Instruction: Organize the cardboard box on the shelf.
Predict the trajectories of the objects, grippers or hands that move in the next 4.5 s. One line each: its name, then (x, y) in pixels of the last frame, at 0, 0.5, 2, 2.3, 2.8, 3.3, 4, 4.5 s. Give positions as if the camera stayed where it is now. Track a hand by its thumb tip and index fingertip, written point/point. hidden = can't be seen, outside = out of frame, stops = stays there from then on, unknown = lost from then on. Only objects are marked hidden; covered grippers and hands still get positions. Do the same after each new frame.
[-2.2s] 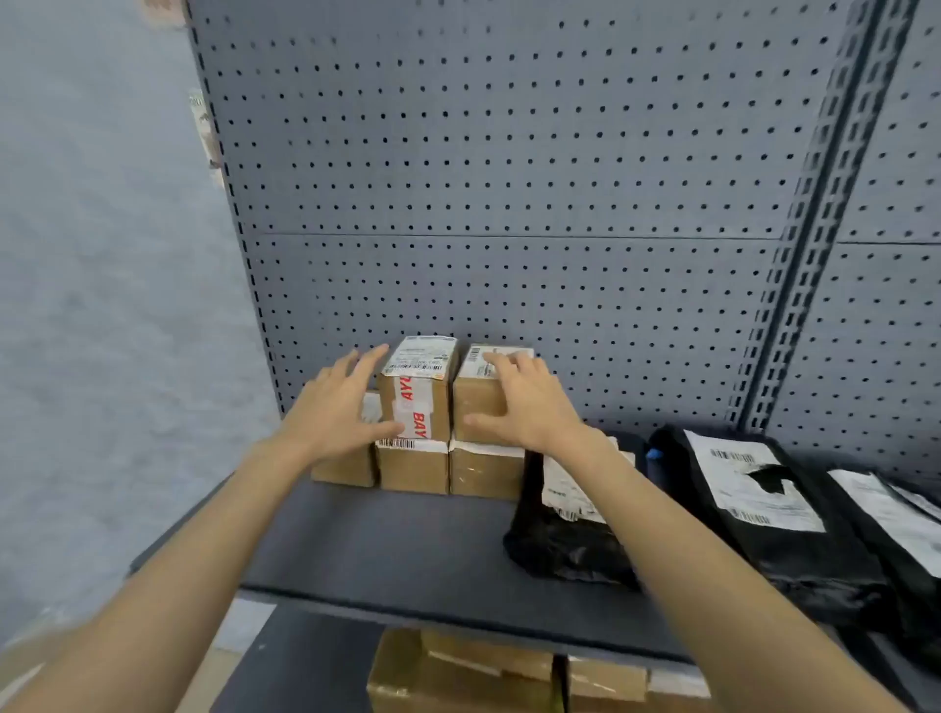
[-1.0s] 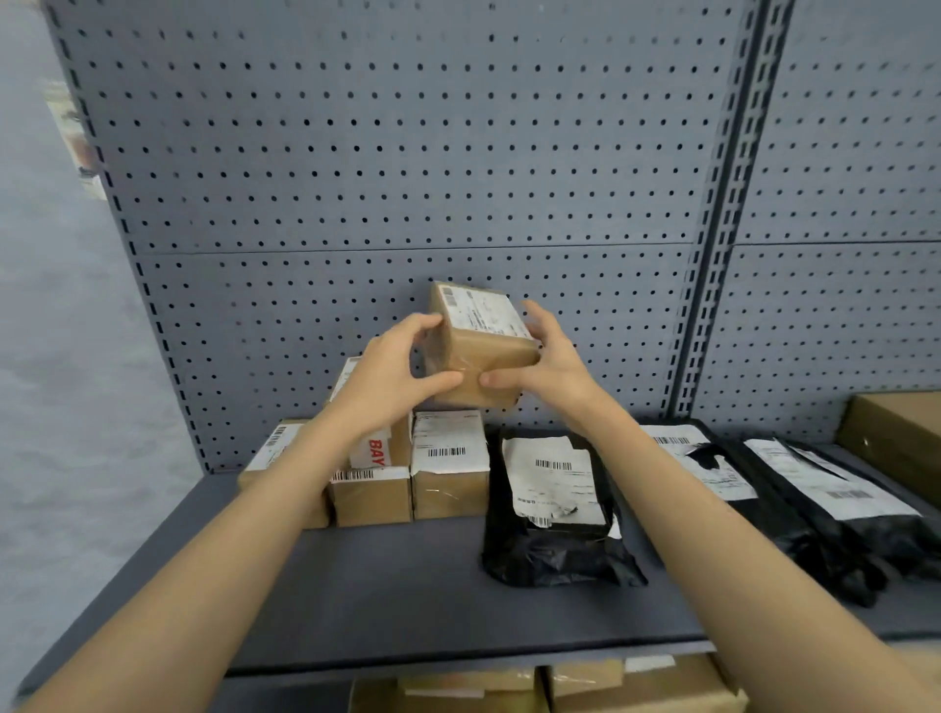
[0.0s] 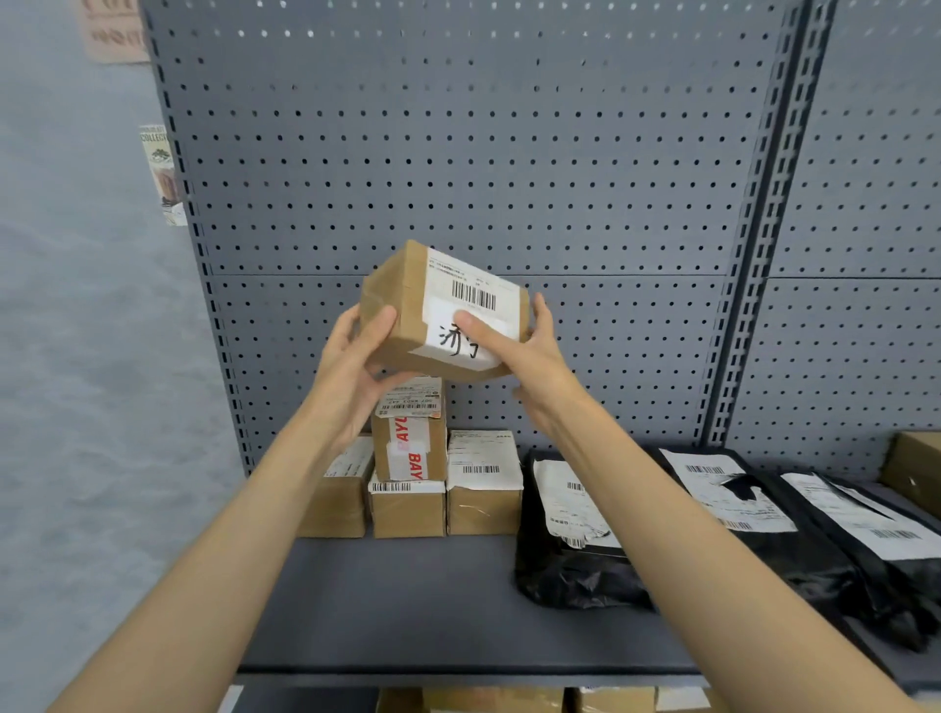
small cardboard box with handwritten white label: (443, 313) (369, 349) (120, 503) (97, 527) (170, 495) (237, 460) (176, 492) (176, 492)
small cardboard box with shipping label: (338, 492) (338, 492) (338, 492) (338, 492) (338, 492) (331, 477) (318, 497) (307, 543)
left hand: (395, 314)/(391, 300) (320, 359)/(344, 337) (180, 517)/(164, 473) (160, 541)/(138, 495) (211, 525)/(190, 493) (243, 491)/(219, 465) (282, 526)/(287, 493) (289, 525)/(285, 508)
right hand: (458, 325)/(526, 294) (465, 339)/(450, 305) (261, 503)/(257, 431) (235, 540)/(236, 467) (276, 511)/(276, 460) (328, 478)/(331, 442) (325, 501)/(340, 469) (316, 496)/(344, 481)

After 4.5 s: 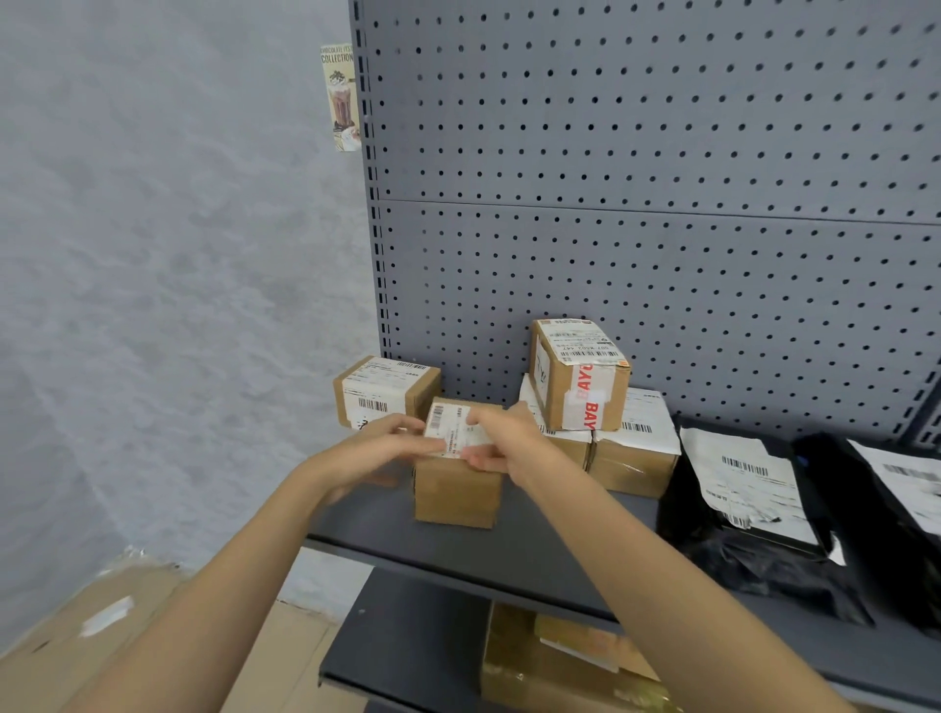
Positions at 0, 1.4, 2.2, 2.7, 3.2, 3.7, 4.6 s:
small cardboard box with shipping label: (460, 465) (402, 382) (466, 357) (447, 345) (451, 351) (445, 396) (460, 449)
left hand: (445, 445)/(435, 429) (310, 312)/(376, 342) (405, 311)/(434, 338) (365, 317)/(387, 329) (396, 360)/(395, 319) (402, 387)/(413, 345) (433, 405)/(414, 399)
right hand: (466, 423)/(488, 414) (460, 366)/(465, 374) (535, 299)/(456, 338) (521, 321)/(513, 332) (487, 354)/(504, 320) (464, 445)/(498, 370) (473, 485)/(500, 483)

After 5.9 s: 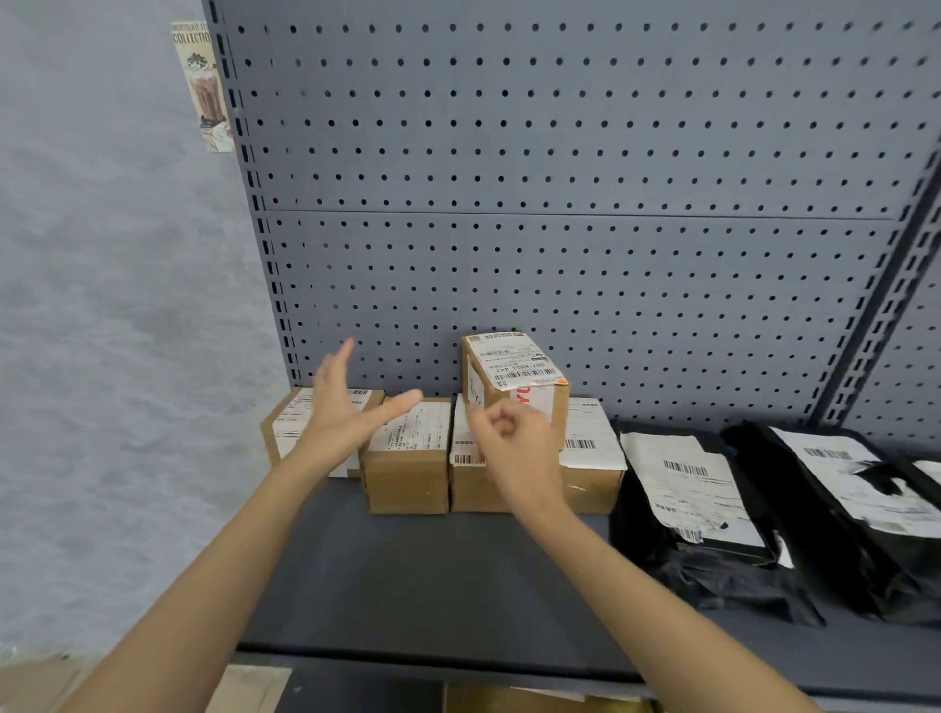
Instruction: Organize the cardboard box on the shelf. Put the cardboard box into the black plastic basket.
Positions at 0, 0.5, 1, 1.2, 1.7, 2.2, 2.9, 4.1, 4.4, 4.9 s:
small cardboard box with red-lettered tape: (515, 385) (515, 394) (532, 377) (524, 370) (474, 371) (465, 374) (727, 407) hidden hidden hidden
left hand: (421, 396)/(354, 334) (535, 465)/(488, 394) (532, 443)/(537, 396) (537, 433)/(523, 374) (489, 399)/(425, 334) (420, 408)/(421, 330) (680, 368)/(668, 331) unknown
right hand: (469, 405)/(475, 439) (536, 393)/(539, 383) (603, 338)/(557, 356) (594, 342)/(561, 358) (510, 403)/(500, 336) (542, 384)/(531, 330) (795, 460)/(815, 396) unknown

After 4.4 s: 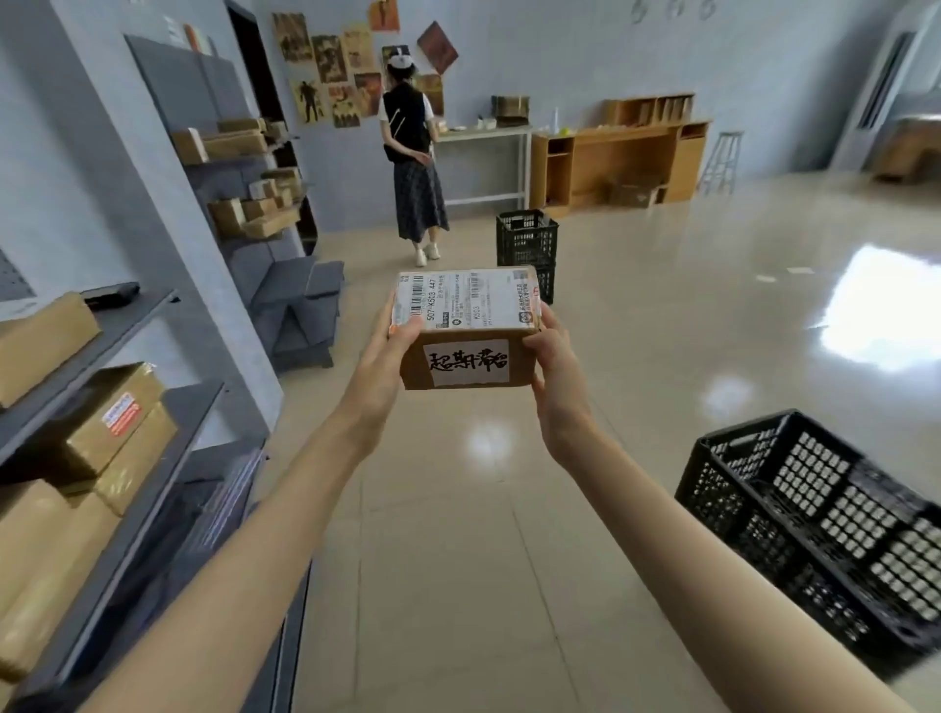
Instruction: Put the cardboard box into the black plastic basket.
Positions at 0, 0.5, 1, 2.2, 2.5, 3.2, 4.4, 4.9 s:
small cardboard box with red-lettered tape: (466, 328) (811, 330) outside (934, 524) (911, 554) (903, 590) outside hidden
left hand: (419, 312)/(417, 280) (779, 307)/(767, 275) outside (891, 506)/(897, 497) (872, 537)/(876, 527) (868, 573)/(873, 564) (940, 506)/outside outside
right hand: (524, 343)/(520, 298) (885, 352)/(883, 313) outside outside (919, 573)/(939, 584) (904, 600)/(924, 632) outside outside

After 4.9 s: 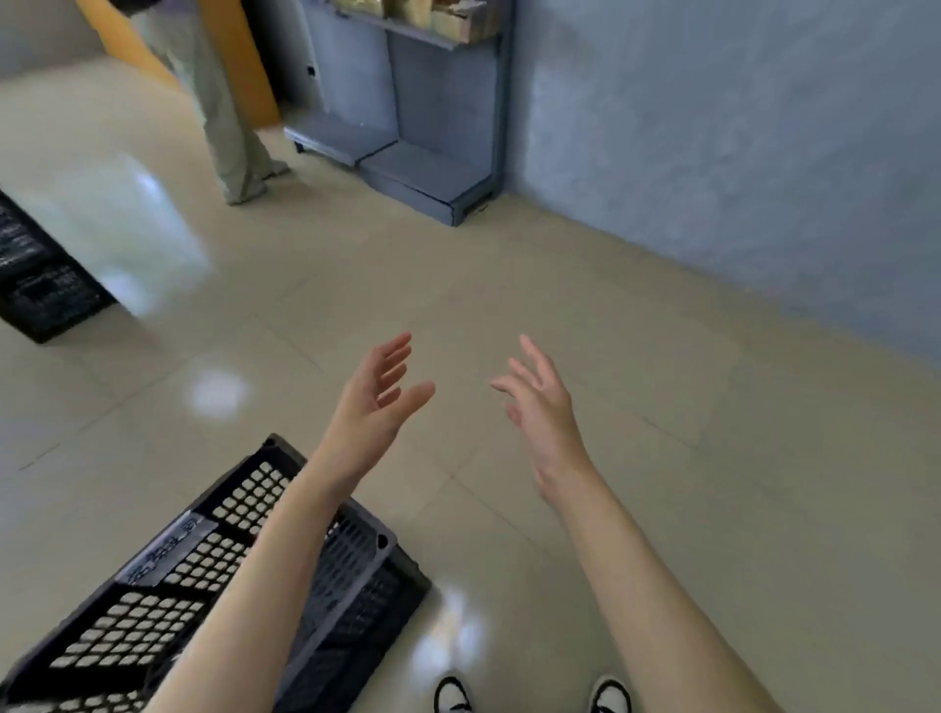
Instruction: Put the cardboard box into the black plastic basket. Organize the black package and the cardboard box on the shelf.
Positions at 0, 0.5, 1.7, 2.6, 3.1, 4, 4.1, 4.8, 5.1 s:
left hand: (433, 379)/(416, 329) outside unknown
right hand: (490, 381)/(516, 330) outside unknown

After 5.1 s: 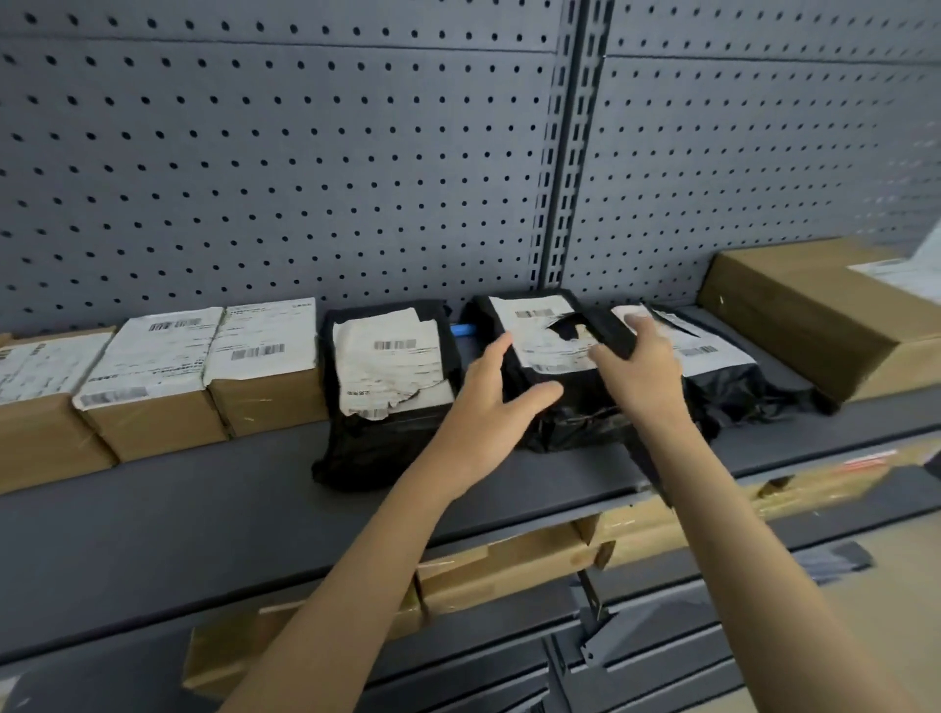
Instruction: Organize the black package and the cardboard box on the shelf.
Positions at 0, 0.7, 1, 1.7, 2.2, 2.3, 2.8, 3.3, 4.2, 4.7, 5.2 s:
black package with hole in its label: (544, 360) (551, 328) (556, 304) (535, 362) (504, 372) stops
black package with slit white label: (709, 363) (709, 363) (709, 363) (709, 363) (709, 363) (709, 363) (715, 338) (774, 315) (735, 354) (739, 360) (739, 360)
left hand: (559, 383)/(516, 325) (549, 398)/(508, 316) (558, 407)/(530, 301) (554, 381)/(502, 318) (640, 339)/(610, 274) (706, 359)/(656, 305) (706, 330)/(661, 301) (687, 333)/(680, 315) (651, 372)/(669, 347) (811, 289)/(776, 253) (879, 309)/(808, 286)
right hand: (591, 348)/(617, 323) (596, 366)/(601, 317) (616, 366)/(635, 299) (591, 374)/(579, 340) (701, 327)/(696, 306) (702, 346)/(704, 328) (731, 327)/(720, 297) (805, 290)/(780, 246) (738, 317)/(728, 327) (846, 261)/(822, 242) outside

